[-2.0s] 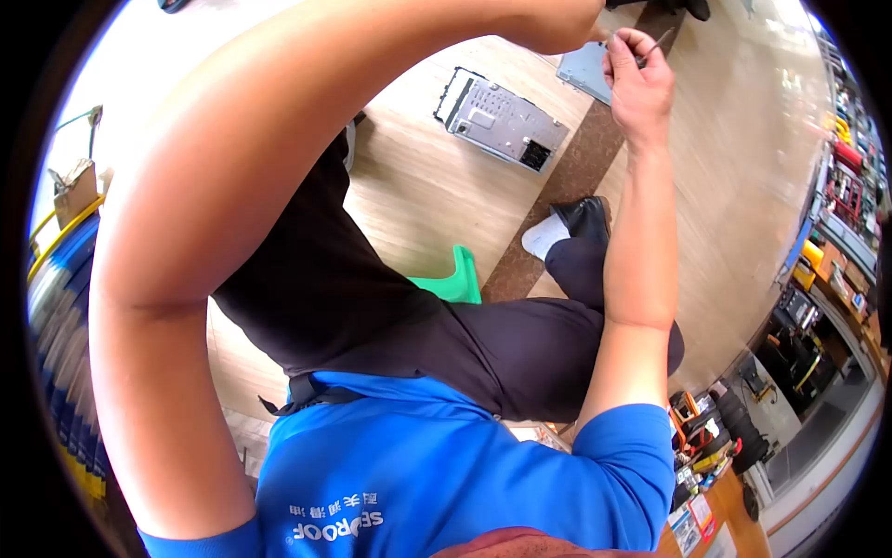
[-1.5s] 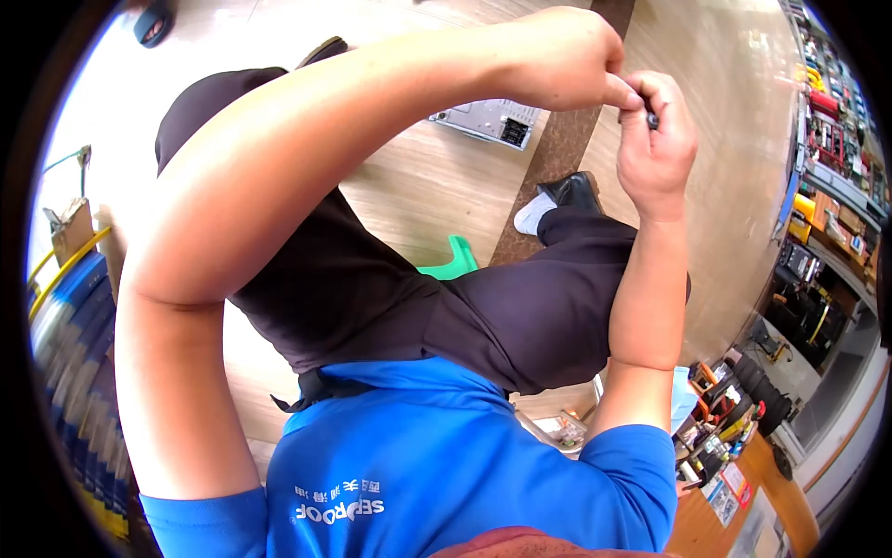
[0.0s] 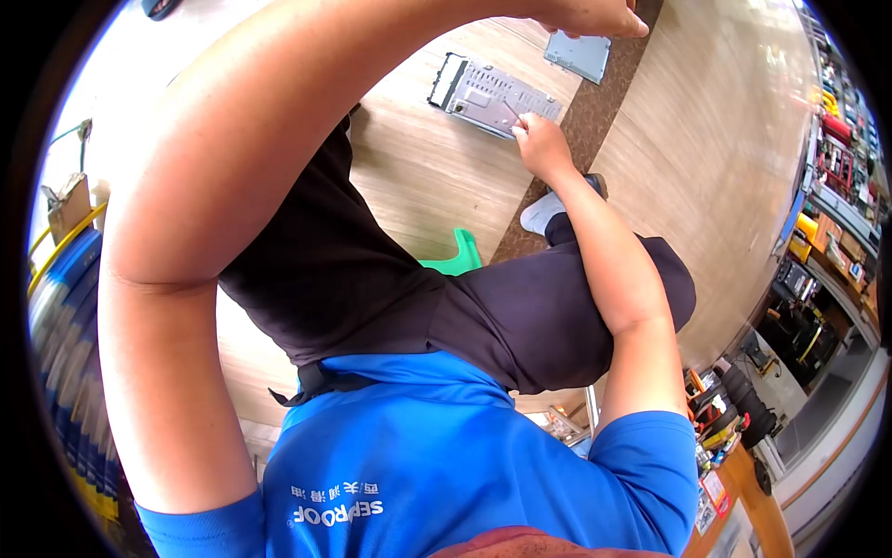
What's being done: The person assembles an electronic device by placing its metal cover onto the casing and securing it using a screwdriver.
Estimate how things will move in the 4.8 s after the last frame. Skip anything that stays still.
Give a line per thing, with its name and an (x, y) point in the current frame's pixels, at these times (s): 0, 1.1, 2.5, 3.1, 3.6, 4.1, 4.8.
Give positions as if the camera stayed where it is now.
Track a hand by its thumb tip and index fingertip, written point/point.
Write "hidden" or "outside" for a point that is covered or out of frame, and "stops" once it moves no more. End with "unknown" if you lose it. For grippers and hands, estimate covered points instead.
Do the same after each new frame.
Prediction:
small screwdriver with dark handle: (519, 119) (546, 106) (532, 134) (519, 138) stops
left hand: (638, 28)/(608, 21) (495, 70)/(484, 50) (499, 80)/(487, 58) (446, 136)/(445, 122) (406, 136)/(423, 129) (407, 138)/(434, 123) (410, 137)/(433, 123)
right hand: (514, 127)/(518, 128) (553, 127)/(550, 110) (537, 150)/(534, 146) (533, 147)/(533, 145) (535, 146)/(533, 145) (535, 143)/(533, 138) (534, 144)/(533, 135)

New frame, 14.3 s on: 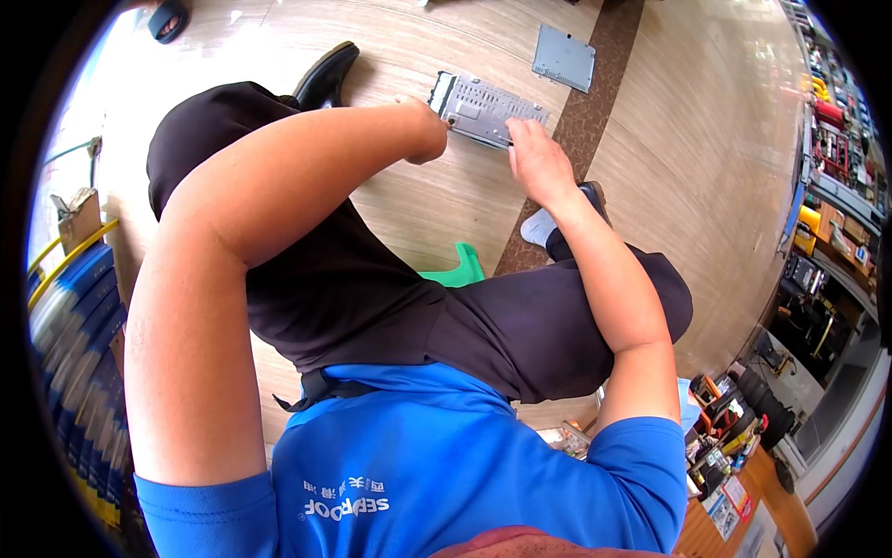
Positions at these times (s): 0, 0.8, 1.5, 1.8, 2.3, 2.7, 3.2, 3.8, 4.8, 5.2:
left hand: (406, 149)/(424, 142) (409, 154)/(442, 131) (408, 146)/(423, 140) (409, 151)/(435, 135) (407, 154)/(440, 134) (408, 146)/(424, 141) stops
right hand: (513, 144)/(511, 126) (514, 148)/(510, 124) (518, 145)/(513, 128) (516, 145)/(512, 133) (516, 147)/(512, 139) (517, 147)/(514, 141) (518, 148)/(511, 135) (524, 142)/(523, 139) stops

